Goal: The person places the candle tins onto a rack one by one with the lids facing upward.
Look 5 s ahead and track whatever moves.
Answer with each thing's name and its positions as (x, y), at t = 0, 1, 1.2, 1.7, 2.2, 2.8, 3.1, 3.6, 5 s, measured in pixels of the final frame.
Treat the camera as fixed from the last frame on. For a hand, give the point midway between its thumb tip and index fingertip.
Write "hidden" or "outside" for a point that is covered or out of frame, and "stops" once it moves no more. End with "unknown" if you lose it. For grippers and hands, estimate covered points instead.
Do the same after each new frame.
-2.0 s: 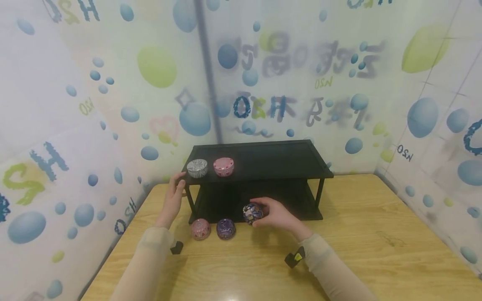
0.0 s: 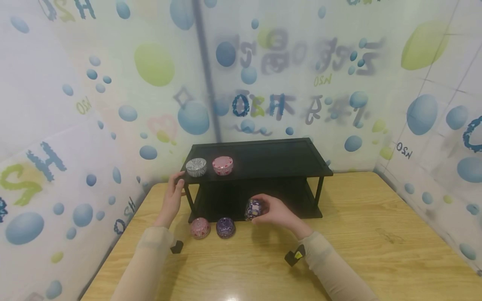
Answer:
dark multicolored floral candle tin: (255, 209) (256, 207) (255, 207) (260, 205) (257, 204) (255, 202) (256, 201) (257, 197) (255, 185)
right hand: (247, 211) (250, 210) (250, 210) (255, 207) (253, 207) (250, 205) (251, 203) (251, 200) (249, 187)

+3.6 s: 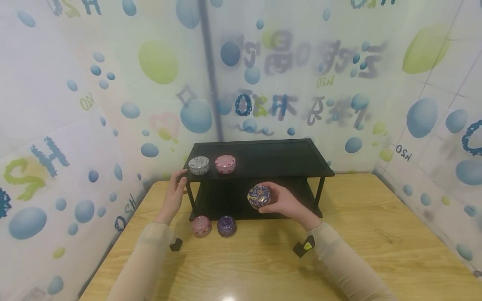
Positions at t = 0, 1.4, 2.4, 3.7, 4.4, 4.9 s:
dark multicolored floral candle tin: (259, 196) (258, 184) (254, 171) (252, 160) stops
right hand: (254, 199) (252, 186) (249, 174) (247, 162) stops

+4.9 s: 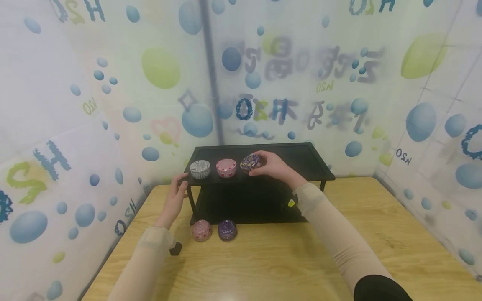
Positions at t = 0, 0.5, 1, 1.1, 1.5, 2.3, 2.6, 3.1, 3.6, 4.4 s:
right hand: (246, 165) (245, 166) (247, 167) (248, 167) (249, 167) (252, 167) (258, 167) (259, 182) (248, 205) (231, 223)

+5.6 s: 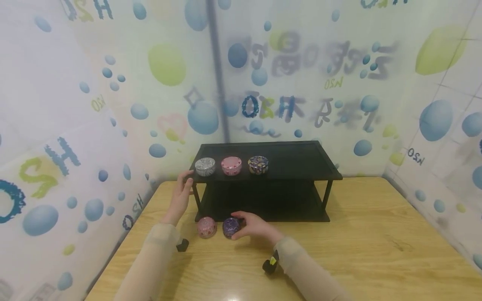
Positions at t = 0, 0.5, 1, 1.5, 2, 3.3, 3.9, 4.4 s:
purple patterned candle tin: (231, 227) (232, 227) (232, 227) (231, 220) (232, 216) (231, 214) (234, 210) (232, 208)
right hand: (227, 226) (225, 228) (224, 227) (224, 220) (226, 217) (225, 213) (227, 210) (225, 208)

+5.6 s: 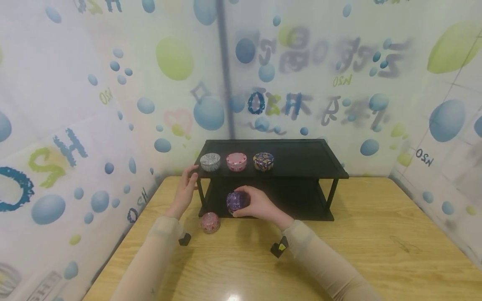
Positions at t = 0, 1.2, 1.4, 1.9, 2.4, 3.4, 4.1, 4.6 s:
purple patterned candle tin: (237, 201) (239, 203) (239, 203) (239, 202) (239, 201) (241, 200) (246, 201) (250, 202)
right hand: (230, 203) (231, 204) (231, 204) (231, 203) (233, 202) (236, 202) (240, 203) (244, 204)

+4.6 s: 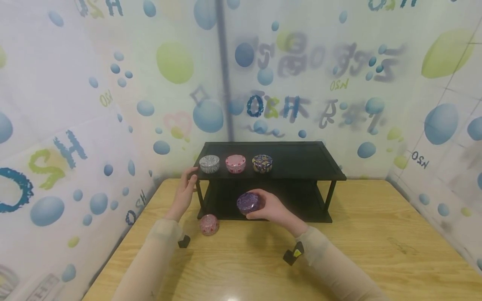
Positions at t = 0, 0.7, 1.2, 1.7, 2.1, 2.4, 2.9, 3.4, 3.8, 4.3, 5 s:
purple patterned candle tin: (249, 203) (257, 203) (263, 202) (268, 199) (270, 198) (272, 194) (273, 189) (274, 185) (279, 177) (282, 170) (287, 164)
right hand: (243, 206) (252, 205) (257, 204) (262, 201) (264, 199) (267, 196) (268, 191) (269, 186) (273, 179) (276, 172) (281, 166)

